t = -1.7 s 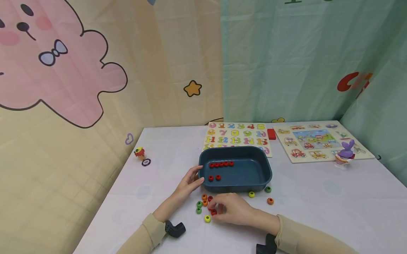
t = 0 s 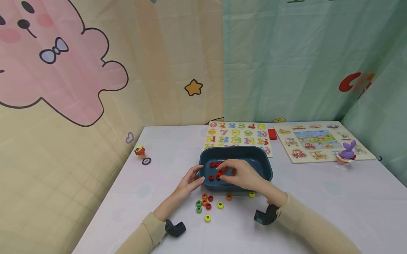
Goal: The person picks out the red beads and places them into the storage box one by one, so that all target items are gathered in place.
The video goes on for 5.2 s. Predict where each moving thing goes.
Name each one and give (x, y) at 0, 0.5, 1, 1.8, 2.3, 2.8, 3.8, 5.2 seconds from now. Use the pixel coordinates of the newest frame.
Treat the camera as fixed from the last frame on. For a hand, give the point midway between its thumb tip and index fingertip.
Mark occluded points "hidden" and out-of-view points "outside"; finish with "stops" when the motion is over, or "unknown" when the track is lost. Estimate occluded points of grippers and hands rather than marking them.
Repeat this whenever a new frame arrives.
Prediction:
red bead: (211, 198) (211, 198) (211, 198) (211, 198) (211, 198) (210, 199) (214, 202) (231, 175)
right hand: (218, 176) (220, 175) (222, 177) (214, 178) (207, 204) (208, 203) (209, 204) (226, 175)

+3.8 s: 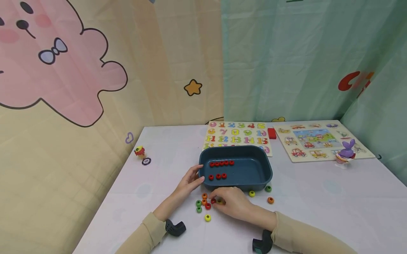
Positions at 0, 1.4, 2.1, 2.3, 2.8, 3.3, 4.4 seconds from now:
red bead: (214, 201) (231, 174) stops
red bead: (208, 206) (208, 206) (208, 206) (208, 206) (208, 206) (208, 205) (229, 168)
right hand: (209, 203) (226, 174) (223, 170) (216, 176) (204, 205) (204, 208) (227, 170)

